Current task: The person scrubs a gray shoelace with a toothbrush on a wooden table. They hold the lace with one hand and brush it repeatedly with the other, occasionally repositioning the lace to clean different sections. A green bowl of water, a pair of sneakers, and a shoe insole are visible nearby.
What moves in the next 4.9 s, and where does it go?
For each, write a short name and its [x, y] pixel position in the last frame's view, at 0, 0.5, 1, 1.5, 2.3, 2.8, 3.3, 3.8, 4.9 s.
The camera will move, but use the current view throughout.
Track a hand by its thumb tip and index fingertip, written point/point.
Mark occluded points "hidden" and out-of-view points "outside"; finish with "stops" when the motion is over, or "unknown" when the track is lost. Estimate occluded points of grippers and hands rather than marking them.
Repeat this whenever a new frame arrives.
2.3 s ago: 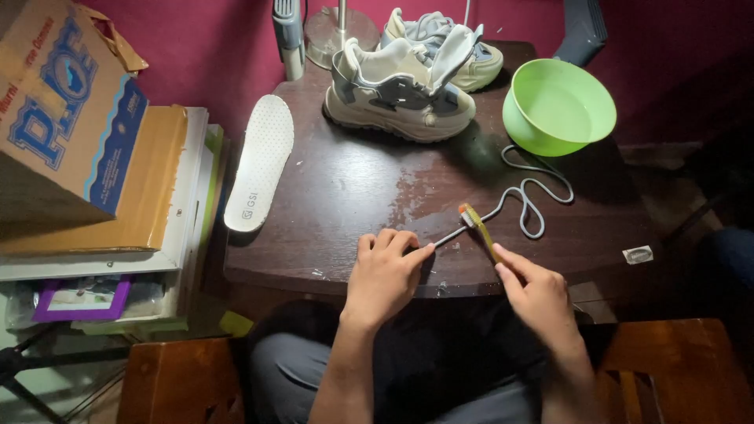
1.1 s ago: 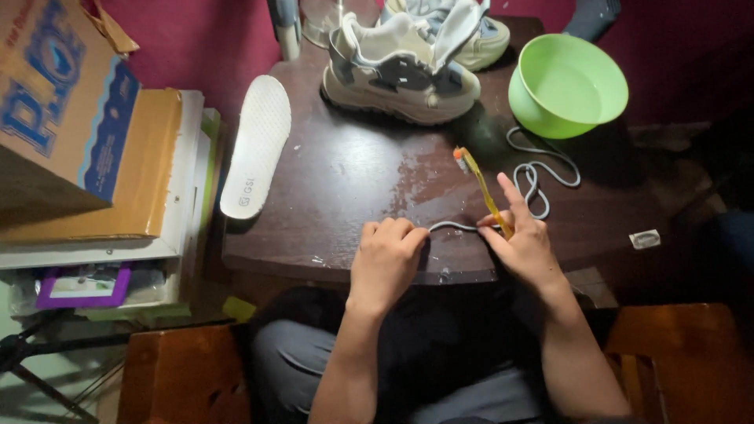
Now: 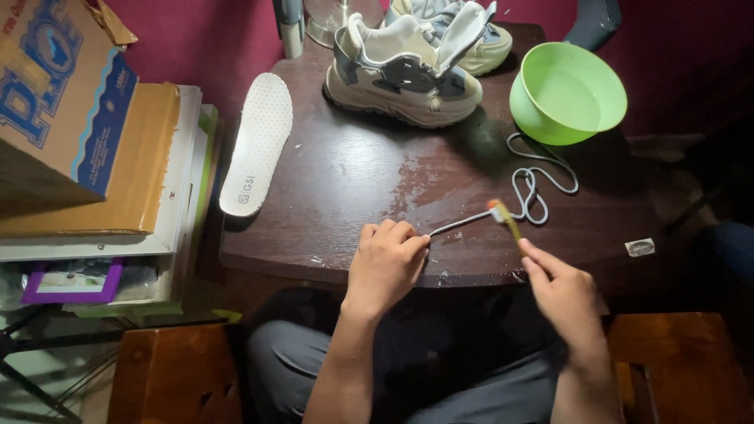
yellow toothbrush: [512, 230] [511, 222] [485, 236] [505, 232] [486, 236] [506, 228] [501, 228] [477, 244] [498, 229]
right hand: [528, 263]/[525, 243] [529, 256]/[520, 237] [509, 271]/[500, 246] [524, 265]/[517, 244] [508, 272]/[498, 245] [526, 265]/[517, 241] [518, 263]/[515, 241] [505, 287]/[493, 258] [514, 267]/[508, 242]

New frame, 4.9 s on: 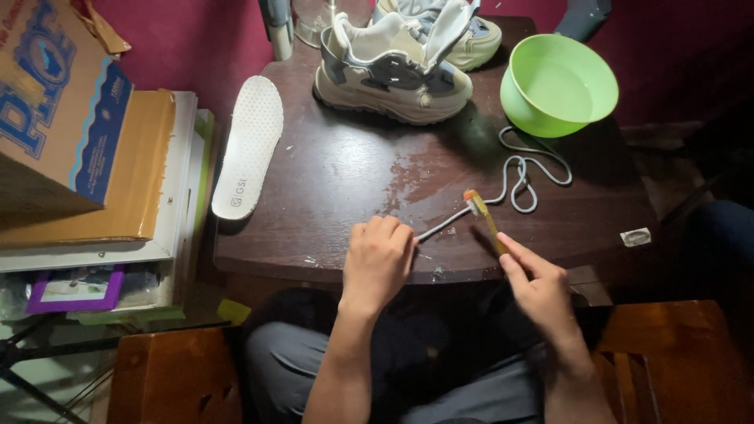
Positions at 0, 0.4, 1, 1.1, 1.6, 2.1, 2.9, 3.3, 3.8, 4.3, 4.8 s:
yellow toothbrush: [489, 223] [447, 235] [412, 258] [407, 259] [381, 276] [373, 256] [428, 212] [390, 207] [352, 221] [162, 142] [304, 93]
gray shoelace: [512, 177] [529, 182] [539, 190] [535, 186] [551, 231] [518, 215] [539, 217] [506, 204] [473, 284] [390, 236] [330, 246]
left hand: [416, 238]/[408, 240] [441, 275]/[444, 278] [414, 291]/[409, 288] [408, 297]/[401, 279] [382, 315]/[376, 296] [368, 292]/[365, 269] [416, 235]/[410, 239] [403, 235]/[383, 241] [392, 255]/[383, 253] [228, 185]/[211, 196] [328, 153]/[323, 142]
right hand: [505, 260]/[499, 236] [444, 301]/[436, 266] [487, 236]/[479, 211] [488, 225]/[479, 206] [451, 234]/[425, 244] [407, 219]/[420, 214] [446, 194]/[449, 191] [510, 214]/[513, 191] [474, 273]/[455, 259] [479, 254]/[476, 240] [363, 195]/[359, 174]

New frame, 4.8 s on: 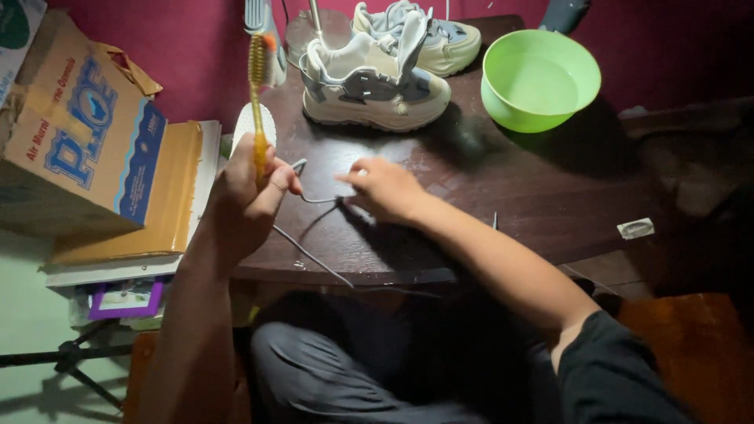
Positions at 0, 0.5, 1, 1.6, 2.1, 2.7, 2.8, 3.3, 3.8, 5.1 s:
yellow toothbrush: [258, 118] [142, 130] [193, 152] [436, 223] [442, 227] [408, 226] [393, 222] [412, 222] [423, 231] [427, 237]
gray shoelace: [300, 247] [332, 156] [318, 194] [319, 204] [322, 203] [322, 202] [322, 198] [325, 204] stops
left hand: [286, 166]/[280, 158] [156, 196]/[157, 210] [206, 184]/[205, 210] [423, 256]/[420, 228] [420, 264]/[428, 231] [397, 253]/[395, 231] [383, 249]/[380, 229] [401, 253]/[398, 228] [407, 262]/[410, 238] [404, 266]/[411, 242]
right hand: [347, 201]/[342, 182] [585, 92]/[580, 98] [467, 208]/[449, 195] [460, 216]/[454, 210] [462, 214]/[465, 208] [463, 222]/[470, 212] [461, 223]/[470, 211] [458, 223]/[467, 208] [457, 221]/[462, 213] [458, 224]/[462, 218]

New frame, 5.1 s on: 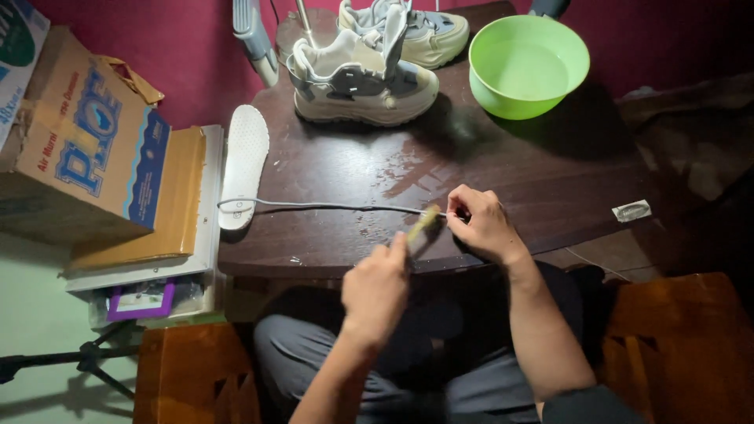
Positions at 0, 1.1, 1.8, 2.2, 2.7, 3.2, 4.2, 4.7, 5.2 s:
yellow toothbrush: [416, 231] [385, 223] [405, 228] [414, 228] [375, 221] [376, 224] [404, 228] [416, 232] [404, 232]
left hand: [394, 261]/[401, 236] [377, 249]/[374, 233] [387, 257]/[392, 234] [394, 255]/[400, 235] [363, 248]/[366, 232] [363, 251]/[366, 235] [390, 259]/[390, 239] [395, 265]/[398, 238] [391, 257]/[394, 243]
right hand: [449, 217]/[453, 211] [450, 218]/[454, 200] [443, 218]/[443, 197] [443, 219]/[443, 200] [442, 220]/[445, 203] [450, 223]/[447, 206] [451, 220]/[449, 209] [443, 220]/[443, 206] [448, 216]/[449, 204]

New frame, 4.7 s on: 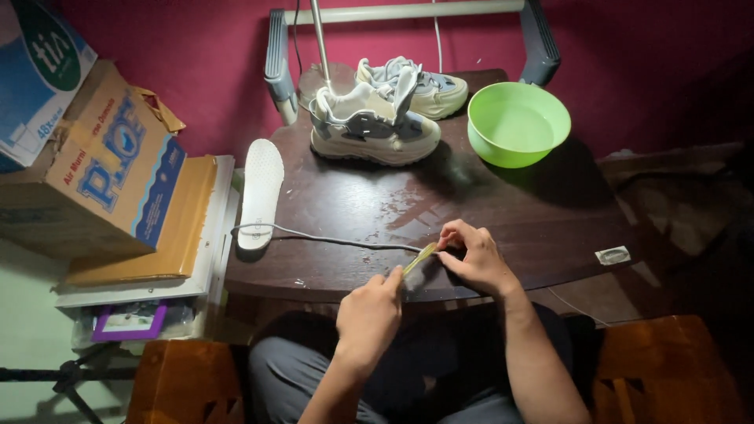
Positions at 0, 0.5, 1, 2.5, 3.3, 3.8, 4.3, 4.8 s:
yellow toothbrush: [416, 263] [405, 262] [378, 259] [358, 253] [411, 263] stops
left hand: [395, 293]/[399, 267] [392, 285]/[394, 272] [368, 281]/[369, 268] [347, 274]/[347, 260] [396, 285]/[398, 268] stops

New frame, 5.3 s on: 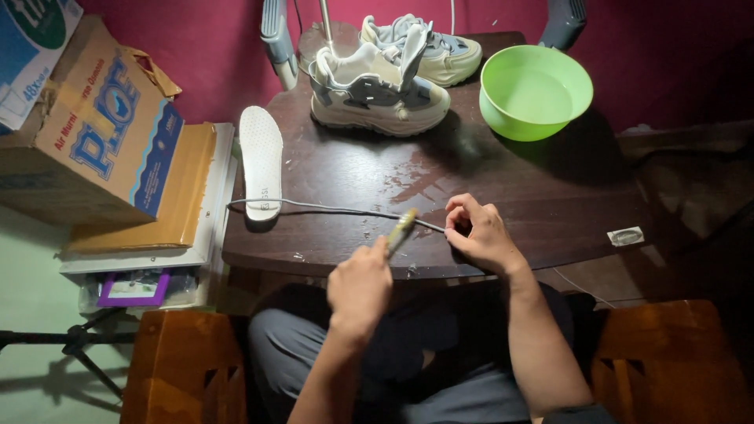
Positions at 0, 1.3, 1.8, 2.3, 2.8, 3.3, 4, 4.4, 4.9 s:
yellow toothbrush: [397, 234] [409, 235] [385, 230] [368, 228] [365, 228] [397, 236] [381, 236] [383, 234] [364, 222]
gray shoelace: [325, 208] [327, 212] [328, 205] [329, 204] [329, 205] [336, 208] [346, 209] stops
left hand: [384, 258]/[385, 243] [393, 258]/[396, 242] [371, 253]/[373, 240] [358, 252]/[358, 238] [353, 250]/[353, 236] [382, 260]/[382, 243] [368, 261]/[367, 244] [366, 260]/[369, 241] [349, 250]/[351, 233]

